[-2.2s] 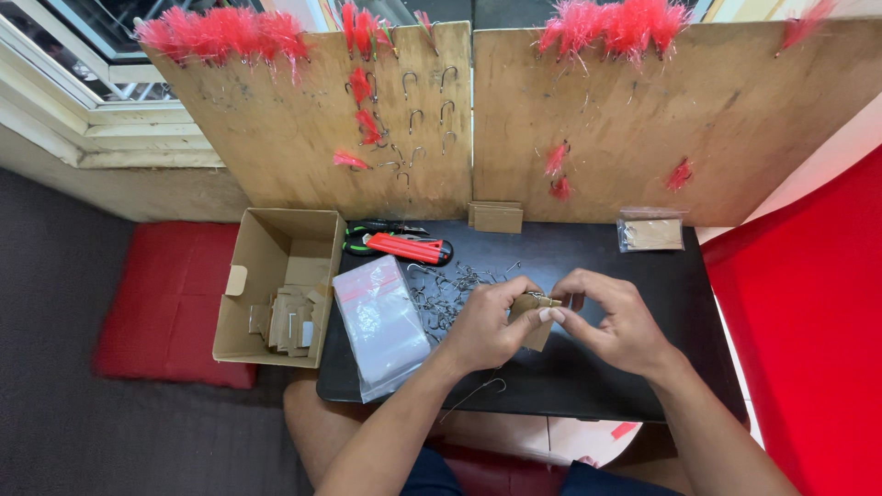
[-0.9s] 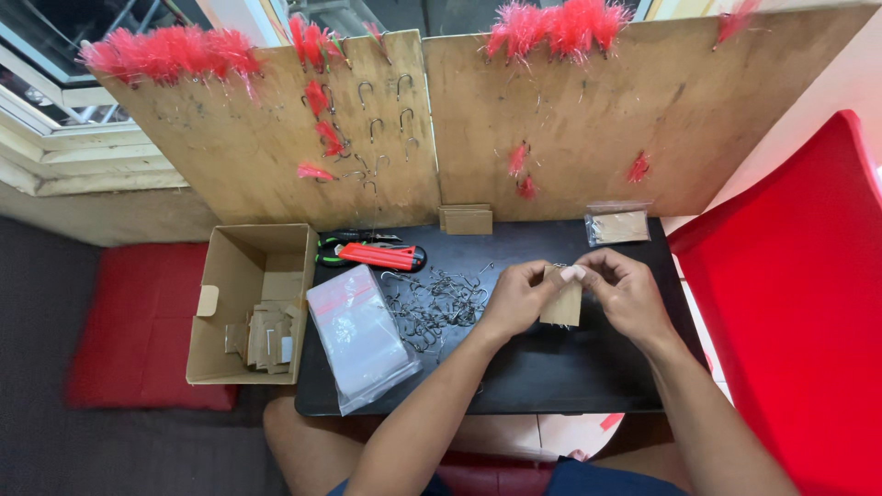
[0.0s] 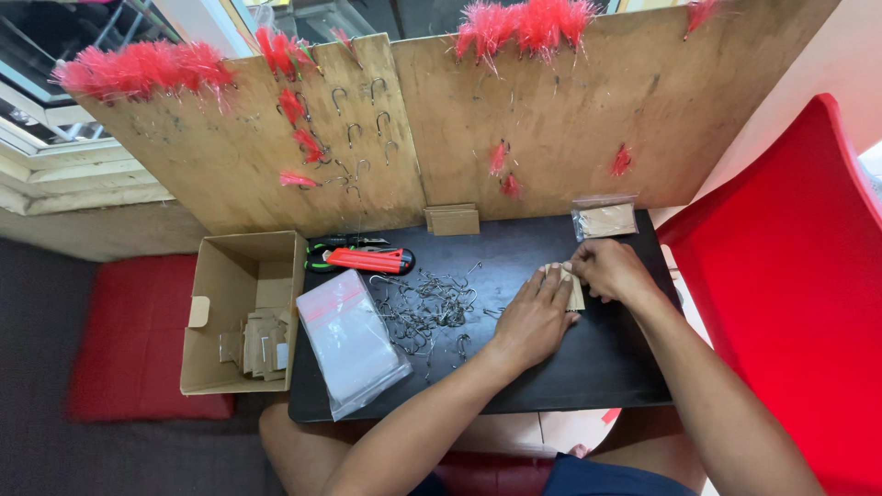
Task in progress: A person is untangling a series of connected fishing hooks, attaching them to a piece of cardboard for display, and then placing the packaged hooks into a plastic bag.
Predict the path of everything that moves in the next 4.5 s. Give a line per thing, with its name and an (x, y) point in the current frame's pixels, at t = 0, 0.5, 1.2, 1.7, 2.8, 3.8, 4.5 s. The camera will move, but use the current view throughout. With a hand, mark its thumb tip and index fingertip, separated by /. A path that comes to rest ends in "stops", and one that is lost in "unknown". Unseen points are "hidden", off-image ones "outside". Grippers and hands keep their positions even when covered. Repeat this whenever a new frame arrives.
pack of clear zip bags: (350, 340) (350, 340) (350, 340) (350, 340) (349, 321) (349, 330) (349, 331)
left hand: (579, 315)/(568, 278) (578, 310)/(571, 278) (579, 307)/(572, 274) (568, 312)/(559, 273) (366, 354)/(364, 338) (352, 352)/(357, 362) (338, 383)/(336, 372)
right hand: (574, 269)/(571, 270) (572, 267)/(583, 270) (579, 252)/(584, 265) (586, 243)/(585, 257) (380, 389)/(378, 379) (359, 367)/(353, 358) (370, 378)/(370, 377)

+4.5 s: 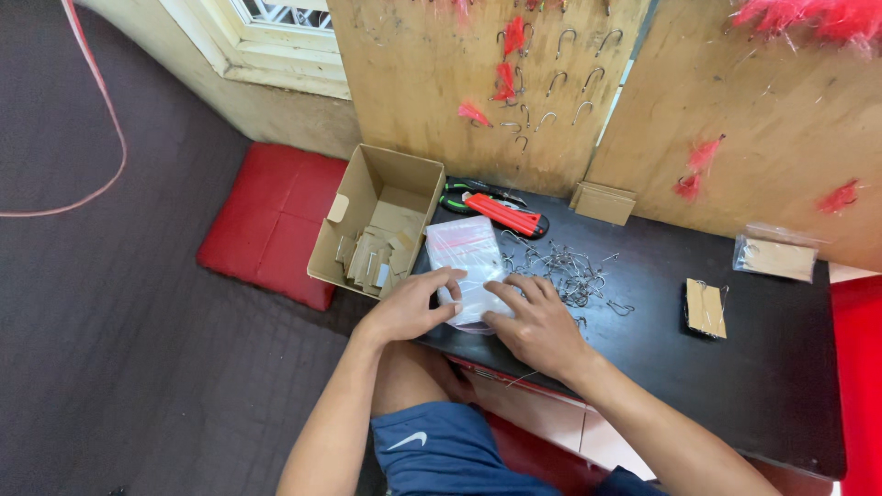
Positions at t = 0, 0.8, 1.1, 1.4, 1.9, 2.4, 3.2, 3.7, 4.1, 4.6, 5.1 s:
single clear zip bag: hidden hidden hidden hidden (484, 320) (497, 340) (593, 260) (613, 262) (595, 308) (625, 336) (598, 281)
left hand: (459, 312)/(458, 301) (482, 327)/(482, 289) (481, 305)/(485, 290) (479, 305)/(481, 296) (484, 308)/(485, 296) (478, 308)/(483, 295) (463, 310)/(477, 292) (511, 304)/(504, 262) (580, 279)/(580, 281) (596, 299)/(606, 304) (603, 307)/(611, 307)
right hand: (490, 318)/(489, 317) (491, 306)/(487, 301) (491, 308)/(486, 299) (489, 314)/(484, 311) (501, 332)/(493, 325) (509, 358)/(494, 350) (643, 255)/(639, 257) (657, 270)/(658, 269) (623, 308)/(614, 282) (642, 312)/(636, 312) (611, 321)/(613, 311)

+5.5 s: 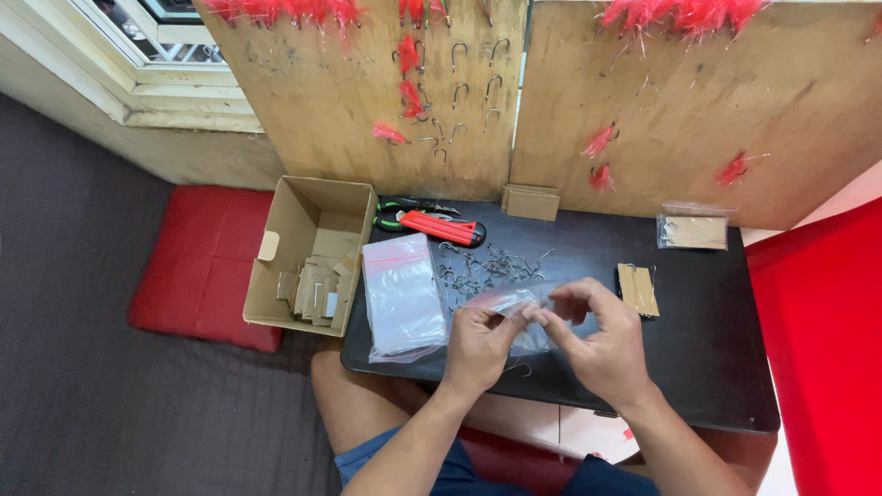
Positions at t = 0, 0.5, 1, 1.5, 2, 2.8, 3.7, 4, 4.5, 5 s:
single clear zip bag: (521, 311) (551, 335) (547, 316) (547, 273) (544, 304) (539, 296) (549, 284) (542, 276) (546, 266) (522, 285)
left hand: (540, 300)/(539, 325) (539, 338)/(543, 332) (537, 308)/(531, 309) (546, 302)/(539, 311) (545, 306)/(541, 315) (540, 302)/(534, 316) (529, 304)/(511, 321) (525, 295)/(515, 318) (523, 301)/(511, 295) (512, 282)/(512, 244)
right hand: (535, 309)/(550, 296) (560, 313)/(560, 287) (569, 314)/(561, 314) (549, 310)/(555, 313) (552, 320)/(545, 315) (549, 311)/(553, 319) (579, 298)/(588, 307) (568, 300)/(573, 288) (578, 294)/(579, 281) (577, 298)/(558, 290)

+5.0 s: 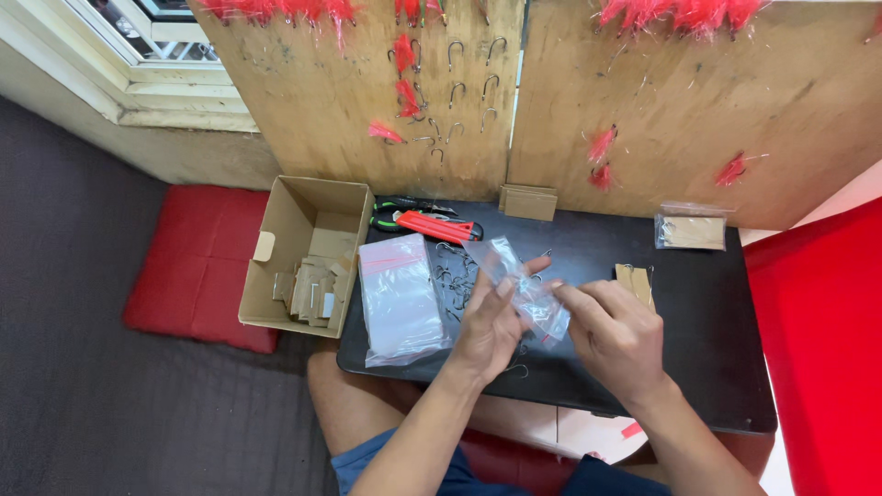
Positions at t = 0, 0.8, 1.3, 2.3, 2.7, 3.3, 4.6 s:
single clear zip bag: (520, 287) (523, 282) (535, 294) (546, 308) (541, 313) (539, 317) (538, 288)
left hand: (509, 284)/(510, 245) (530, 301)/(498, 236) (483, 276)/(487, 253) (539, 322)/(528, 319) (529, 309)/(523, 313) (538, 301)/(526, 307) (523, 316)/(490, 279)
right hand: (575, 299)/(555, 292) (571, 315)/(538, 277) (582, 316)/(555, 267) (535, 311)/(541, 317) (552, 319)/(543, 299) (550, 320)/(535, 289) (559, 309)/(541, 297)

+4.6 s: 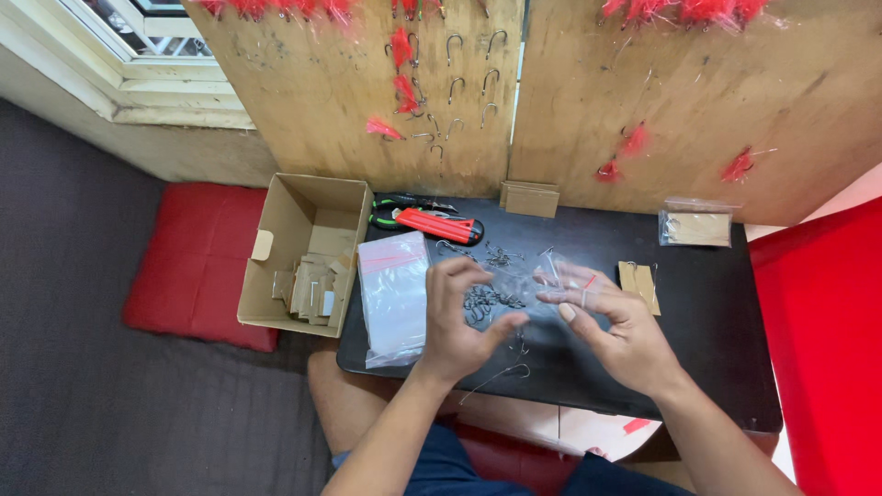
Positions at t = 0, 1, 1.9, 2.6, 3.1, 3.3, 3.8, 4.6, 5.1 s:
single clear zip bag: (540, 289) (545, 335) (551, 310) (550, 308) (548, 303) (548, 296) (536, 288) (532, 300) (540, 302)
left hand: (525, 318)/(490, 280) (539, 299)/(532, 323) (543, 296)/(539, 311) (531, 291)/(525, 301) (521, 281)/(522, 294) (536, 312)/(518, 272) (476, 262)/(494, 269) (469, 271)/(492, 277) (571, 341)/(557, 262)
right hand: (562, 310)/(543, 298) (565, 317)/(561, 331) (548, 320)/(550, 310) (539, 324)/(541, 325) (544, 320)/(540, 320) (545, 293)/(526, 297) (574, 295)/(556, 282) (557, 314)/(544, 306) (544, 321)/(546, 313)

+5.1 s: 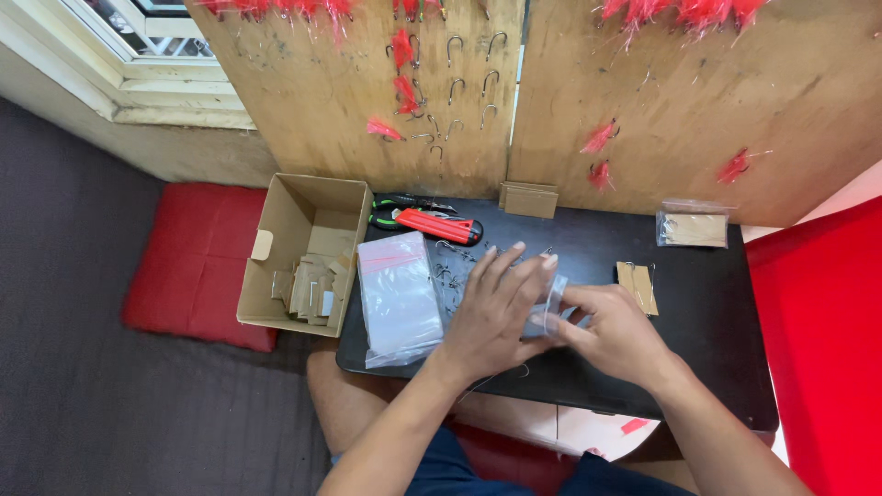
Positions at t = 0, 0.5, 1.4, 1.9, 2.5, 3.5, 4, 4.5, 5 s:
cardboard card with fishing hooks: (635, 287) (635, 287) (635, 287) (637, 289) (638, 291) (637, 283) (665, 277) (604, 314) (595, 324)
single clear zip bag: (537, 302) (550, 297) (559, 286) (548, 325) (556, 327) (566, 339) (674, 314) stops
left hand: (568, 341)/(554, 262) (535, 323)/(528, 238) (514, 307)/(525, 312) (543, 304)/(549, 298) (520, 296)/(520, 287) (554, 307)/(547, 275) (614, 300)/(582, 235) (592, 286)/(585, 276) (563, 291)/(564, 286)
right hand: (542, 320)/(543, 313) (565, 317)/(554, 324) (602, 266)/(597, 275) (569, 318)/(558, 303) (619, 278)/(664, 275) (620, 289)/(648, 261) (639, 279)/(670, 238) (580, 316)/(596, 269) (570, 332)/(587, 292)

